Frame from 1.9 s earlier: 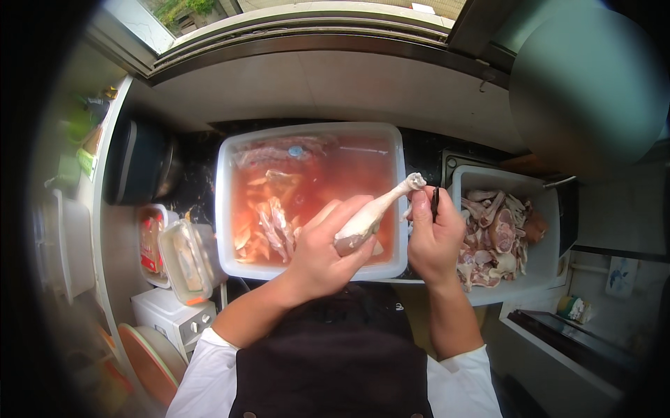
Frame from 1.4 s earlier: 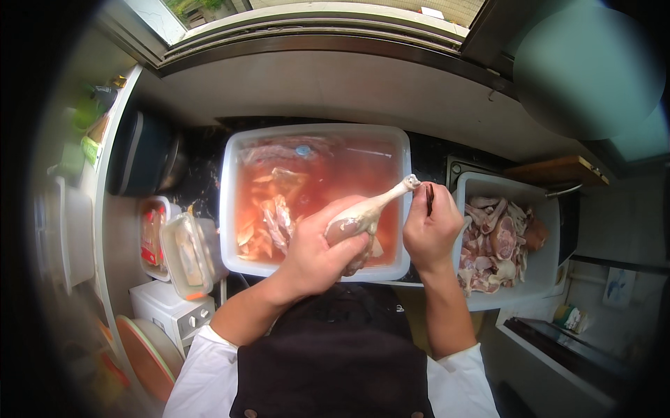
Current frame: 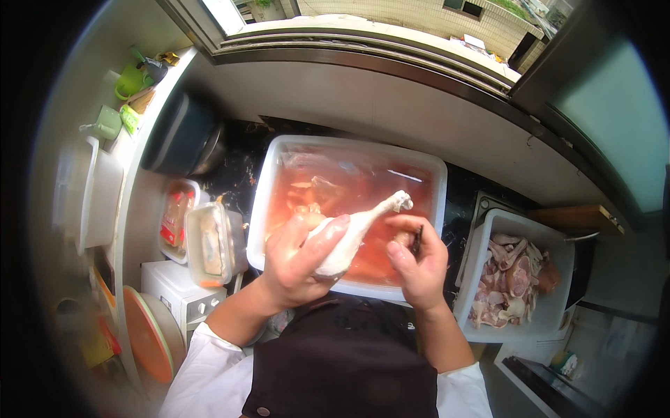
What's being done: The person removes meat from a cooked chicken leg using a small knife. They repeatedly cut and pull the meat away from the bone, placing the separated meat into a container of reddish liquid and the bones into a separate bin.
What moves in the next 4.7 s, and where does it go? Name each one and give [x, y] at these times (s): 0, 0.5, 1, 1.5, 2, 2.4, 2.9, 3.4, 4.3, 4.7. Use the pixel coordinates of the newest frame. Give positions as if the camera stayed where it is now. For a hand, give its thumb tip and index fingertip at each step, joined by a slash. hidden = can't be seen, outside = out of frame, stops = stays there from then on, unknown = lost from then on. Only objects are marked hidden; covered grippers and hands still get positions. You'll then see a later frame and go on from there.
pale poultry leg with long bone: [351, 236] [363, 249] [363, 249] [401, 260] [551, 306] [549, 316] [527, 298] hidden hidden hidden
small black tweezers: [418, 240] [422, 228] [431, 225] [461, 264] [567, 332] [558, 343] [550, 328] [541, 315] hidden hidden
poultry leg with pink cut side: hidden hidden hidden hidden [519, 309] [519, 309] [513, 304] [536, 300] hidden hidden
left hand: [341, 251]/[349, 220] [358, 258]/[364, 228] [365, 260]/[373, 237] [379, 272]/[402, 237] [346, 233]/[357, 209] [351, 235]/[364, 216] [364, 239]/[375, 221] [354, 238]/[362, 221] [298, 229]/[302, 219] [310, 222]/[313, 212]
right hand: [393, 243]/[390, 232] [399, 225]/[380, 214] [404, 225]/[389, 210] [434, 254]/[426, 250] [567, 317]/[565, 316] [558, 330]/[554, 328] [499, 310]/[509, 310] [543, 309]/[540, 312] [465, 299]/[481, 303] [487, 306]/[490, 305]

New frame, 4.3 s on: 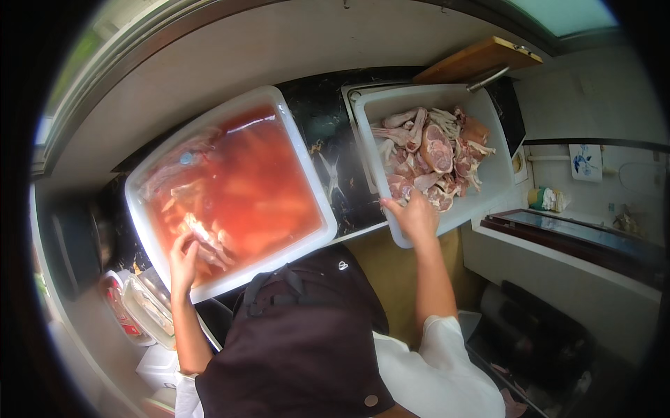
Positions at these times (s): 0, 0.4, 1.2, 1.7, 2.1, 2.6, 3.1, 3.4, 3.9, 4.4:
large white-skinned poultry leg: hidden hidden hidden hidden hidden [220, 181] [221, 164] [217, 177] [202, 197] [242, 175]
left hand: [195, 244]/[194, 233] [199, 231]/[196, 220] [269, 187]/[264, 162] [243, 189]/[243, 183] [213, 197]/[205, 196] [230, 199]/[224, 197] [220, 180]/[213, 158] [200, 181]/[201, 169] [158, 197]/[174, 192] [183, 196]/[191, 194]
right hand: [390, 203]/[411, 197] [421, 194]/[425, 191] [314, 209]/[314, 208] [291, 203]/[292, 205] [290, 208]/[290, 210] [222, 182]/[223, 184] [234, 153]/[225, 148] [228, 148]/[214, 150] [229, 141]/[199, 155] [250, 143]/[240, 146]

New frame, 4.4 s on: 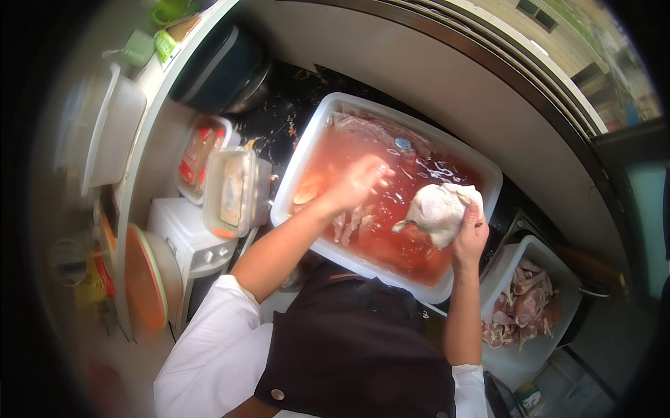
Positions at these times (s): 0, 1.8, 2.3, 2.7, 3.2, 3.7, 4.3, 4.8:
large white-skinned poultry leg: [442, 211] [406, 177] [411, 189] [399, 199] [397, 222] [406, 196] [438, 195] [448, 231]
left hand: [384, 169]/[386, 172] [410, 187]/[405, 148] [413, 172]/[410, 162] [396, 165]/[403, 173] [403, 201]/[406, 186] [413, 153]/[408, 142] [405, 211]/[411, 183] [451, 230]/[468, 209]
right hand: [473, 204]/[459, 192] [416, 192]/[413, 174] [399, 204]/[414, 188] [413, 201]/[406, 207] [415, 213]/[416, 212] [410, 231]/[414, 206] [463, 226]/[449, 222] [459, 247]/[471, 245]

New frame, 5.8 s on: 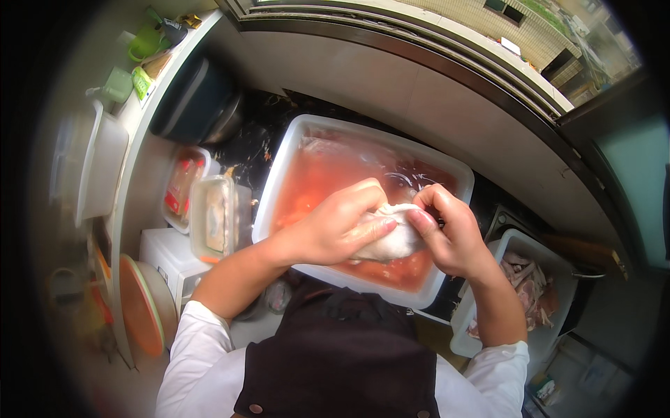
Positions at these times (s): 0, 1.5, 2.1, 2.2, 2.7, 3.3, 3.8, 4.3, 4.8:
large white-skinned poultry leg: [392, 234] [383, 243] [376, 244] [377, 244] [390, 239] [398, 219] [404, 217] stops
left hand: [392, 224]/[381, 217] [381, 213]/[379, 223] [376, 206]/[379, 219] [380, 208]/[381, 220] [391, 212]/[395, 221] [376, 200]/[383, 203] [370, 207]/[377, 211] [369, 211]/[378, 212] [369, 213]/[379, 213]
right hand: [410, 214]/[417, 212] [398, 209]/[397, 212] [395, 209]/[393, 215] [393, 209]/[393, 213] [398, 204]/[400, 204] [420, 248]/[421, 232] [400, 245]/[401, 237] [398, 241]/[400, 238] [394, 246]/[395, 237]

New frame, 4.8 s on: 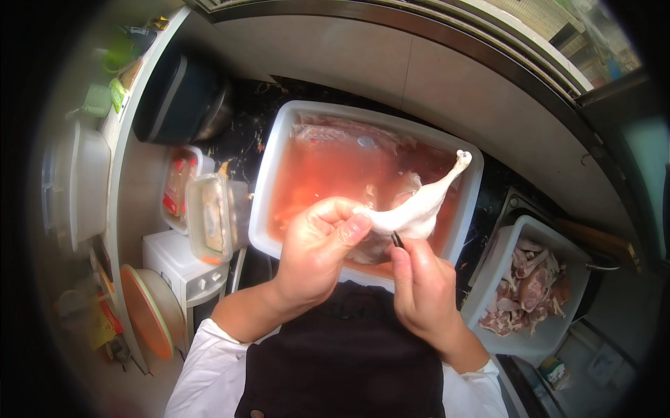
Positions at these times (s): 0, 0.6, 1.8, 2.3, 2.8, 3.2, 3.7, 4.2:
small black tweezers: [397, 240] [396, 244] [397, 246] [396, 246] [396, 246] [395, 245] [409, 251] hidden
large white-skinned poultry leg: [401, 220] [400, 223] [400, 228] [399, 228] [398, 227] [398, 227] [385, 227] [388, 236]
left hand: [360, 217]/[371, 216] [360, 220]/[372, 220] [362, 227]/[371, 225] [369, 228]/[374, 224] [363, 225]/[373, 223] [367, 227]/[373, 224] [354, 214]/[361, 212] [338, 218]/[345, 217]

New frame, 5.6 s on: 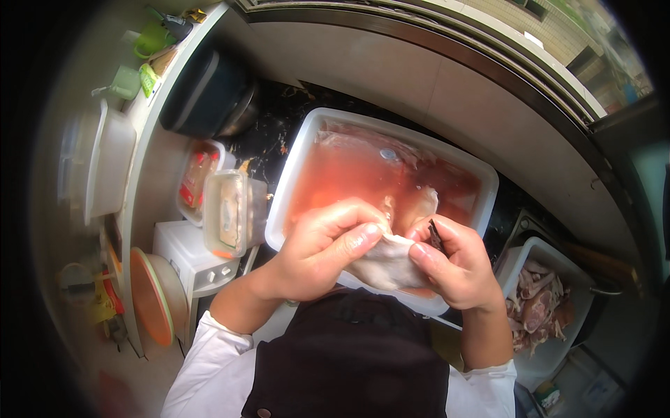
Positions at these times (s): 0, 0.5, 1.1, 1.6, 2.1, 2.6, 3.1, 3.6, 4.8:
small black tweezers: [435, 236] [436, 236] [440, 234] [438, 239] [440, 248] [437, 232] [442, 221] hidden [379, 283]
large white-skinned poultry leg: [389, 261] [396, 262] [398, 263] [397, 267] [395, 266] [397, 261] [381, 240] [372, 233] [345, 225]
left hand: [380, 236]/[387, 231] [388, 243]/[399, 219] [391, 257]/[398, 225] [393, 259]/[396, 234] [398, 259]/[396, 240] [395, 246]/[394, 219] [358, 227]/[354, 183] [371, 216]/[367, 177] [329, 196]/[329, 162]
right hand: [414, 249]/[408, 248] [415, 251]/[407, 248] [418, 249]/[411, 250] [417, 256]/[411, 254] [407, 265]/[415, 258] [414, 247]/[410, 247] [424, 230]/[416, 231] [356, 276]/[397, 231] [376, 288]/[378, 278]

